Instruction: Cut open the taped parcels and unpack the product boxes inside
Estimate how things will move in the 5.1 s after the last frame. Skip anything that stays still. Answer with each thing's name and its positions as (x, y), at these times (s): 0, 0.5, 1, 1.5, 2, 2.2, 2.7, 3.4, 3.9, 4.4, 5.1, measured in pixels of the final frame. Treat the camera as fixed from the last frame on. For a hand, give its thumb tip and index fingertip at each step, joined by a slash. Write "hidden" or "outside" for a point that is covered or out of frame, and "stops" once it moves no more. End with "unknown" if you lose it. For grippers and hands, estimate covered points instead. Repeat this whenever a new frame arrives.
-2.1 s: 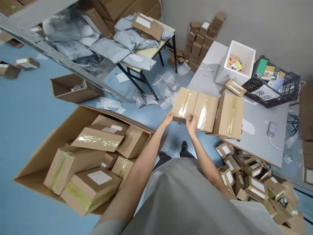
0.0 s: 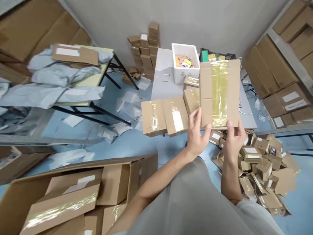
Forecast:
medium taped cardboard box: (154, 117) (154, 117) (152, 116) (157, 97) (157, 94) (157, 94) (157, 94) (157, 94) (157, 99) (158, 93) (163, 85)
medium taped cardboard box: (176, 116) (176, 116) (174, 116) (178, 103) (170, 107) (170, 107) (170, 107) (170, 107) (170, 107) (168, 101) (173, 89)
large taped cardboard box: (193, 100) (193, 100) (196, 106) (197, 93) (200, 85) (200, 85) (200, 85) (200, 85) (200, 85) (199, 88) (201, 81)
cardboard box with wide yellow tape: (220, 93) (215, 102) (210, 104) (210, 97) (212, 92) (212, 92) (212, 92) (212, 92) (213, 103) (213, 94) (214, 86)
small taped parcel with white label: (192, 82) (192, 82) (192, 82) (192, 82) (192, 82) (190, 82) (192, 79) (189, 87) (178, 104) (178, 97) (182, 86)
left hand: (209, 125)/(202, 106) (214, 114)/(214, 110) (150, 120)/(145, 122) (155, 101)/(153, 102) (167, 94)/(159, 90) (194, 98)/(191, 92) (198, 104)/(196, 95) (177, 94)/(171, 89) (153, 101)/(147, 100) (156, 99)/(152, 100) (161, 87)/(154, 87)
right hand: (230, 122)/(234, 112) (223, 111)/(220, 110) (212, 112)/(212, 113) (214, 106)/(214, 108) (203, 87)/(204, 83) (196, 89)/(195, 84) (197, 86)/(195, 79) (194, 97)/(199, 80) (215, 103)/(218, 104) (211, 102)/(213, 103) (213, 93)/(215, 92)

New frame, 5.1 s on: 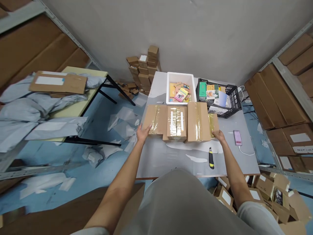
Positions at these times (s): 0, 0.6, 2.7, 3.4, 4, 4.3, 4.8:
medium taped cardboard box: (165, 127) (174, 130) stops
small taped parcel with white label: (177, 123) (177, 127) (172, 163) (172, 160) (175, 166) (175, 165) (175, 163)
left hand: (152, 125)/(145, 123) (166, 136)/(169, 133) (161, 166)/(162, 162) (159, 173)/(160, 168) (158, 170)/(159, 165) (161, 176)/(160, 168) (165, 174)/(163, 169)
right hand: (212, 131)/(214, 129) (181, 144)/(180, 136) (179, 167)/(180, 161) (182, 173)/(184, 167) (189, 169)/(188, 165) (186, 175)/(188, 168) (184, 170)/(185, 167)

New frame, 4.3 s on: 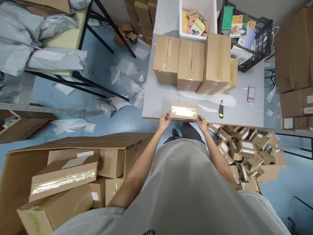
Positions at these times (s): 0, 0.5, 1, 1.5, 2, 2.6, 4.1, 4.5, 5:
small taped parcel with white label: (184, 112) (184, 108) (187, 110) (186, 110) (186, 110) (188, 108) (185, 108) (185, 106) (193, 103)
left hand: (171, 118)/(169, 112) (175, 115)/(173, 113) (175, 113)/(175, 114) (173, 108)/(174, 109) (172, 111)/(173, 110) (175, 108)/(175, 108) (173, 115)/(173, 113) (172, 107)/(171, 106) (189, 104)/(191, 102)
right hand: (194, 119)/(195, 115) (193, 114)/(193, 114) (198, 111)/(196, 114) (202, 118)/(202, 118) (198, 121)/(196, 116) (199, 105)/(199, 111) (198, 115)/(196, 113) (196, 106)/(196, 109) (205, 101)/(203, 105)

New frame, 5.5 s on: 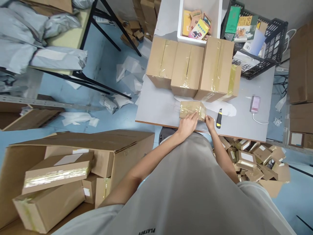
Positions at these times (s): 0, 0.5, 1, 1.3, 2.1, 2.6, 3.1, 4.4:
medium taped cardboard box: (162, 62) (162, 62) (162, 62) (162, 62) (162, 62) (162, 62) (160, 60) (183, 66)
medium taped cardboard box: (187, 69) (187, 69) (187, 69) (187, 69) (187, 69) (187, 69) (184, 70) (207, 72)
large taped cardboard box: (216, 68) (216, 68) (216, 68) (216, 68) (216, 68) (216, 68) (213, 71) (236, 71)
cardboard box with wide yellow tape: (234, 82) (234, 82) (234, 82) (234, 82) (234, 82) (234, 82) (232, 79) (254, 85)
small taped parcel with white label: (192, 110) (181, 110) (163, 110) (162, 110) (186, 112) (182, 116) stops
black and yellow utility knife: (219, 119) (219, 119) (219, 119) (219, 119) (219, 119) (219, 119) (219, 119) (212, 115)
left hand: (196, 118)/(199, 113) (168, 113)/(168, 107) (157, 110)/(155, 108) (156, 109)/(154, 108) (172, 113)/(173, 110) (169, 117)/(168, 117) (154, 68)/(151, 68) (171, 106)/(171, 106)
right hand: (206, 114)/(203, 117) (191, 116)/(190, 111) (162, 126)/(155, 119) (163, 125)/(155, 119) (197, 118)/(197, 119) (197, 121)/(198, 121) (228, 90)/(229, 92) (210, 117)/(211, 116)

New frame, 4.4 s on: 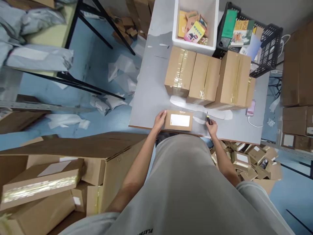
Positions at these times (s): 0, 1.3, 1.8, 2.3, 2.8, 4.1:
small taped parcel with white label: (179, 121) (186, 124) (186, 124) (186, 124) (185, 124) (188, 116)
black and yellow utility knife: (209, 119) (201, 120) (177, 123) (173, 125) (202, 125) (199, 114)
left hand: (166, 110)/(167, 110) (175, 127)/(177, 121) (175, 127)/(177, 120) (175, 127)/(177, 119) (174, 127)/(177, 119) (174, 112)/(176, 112)
right hand: (206, 121)/(208, 120) (202, 122)/(201, 120) (184, 126)/(178, 122) (183, 124)/(176, 122) (208, 126)/(203, 123) (196, 113)/(199, 112)

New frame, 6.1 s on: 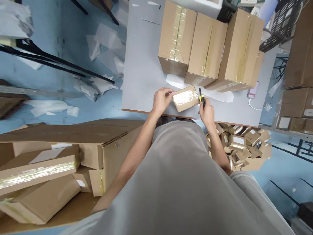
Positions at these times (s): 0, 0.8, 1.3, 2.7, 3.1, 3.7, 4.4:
small taped parcel with white label: (186, 99) (182, 100) (182, 100) (179, 102) (189, 104) stops
black and yellow utility knife: hidden (196, 104) (195, 101) (201, 99) (194, 101) (185, 104) (197, 102)
left hand: (173, 93)/(175, 92) (193, 102)/(194, 99) (193, 103)/(195, 100) (164, 104)/(165, 98) (178, 108)/(176, 97) stops

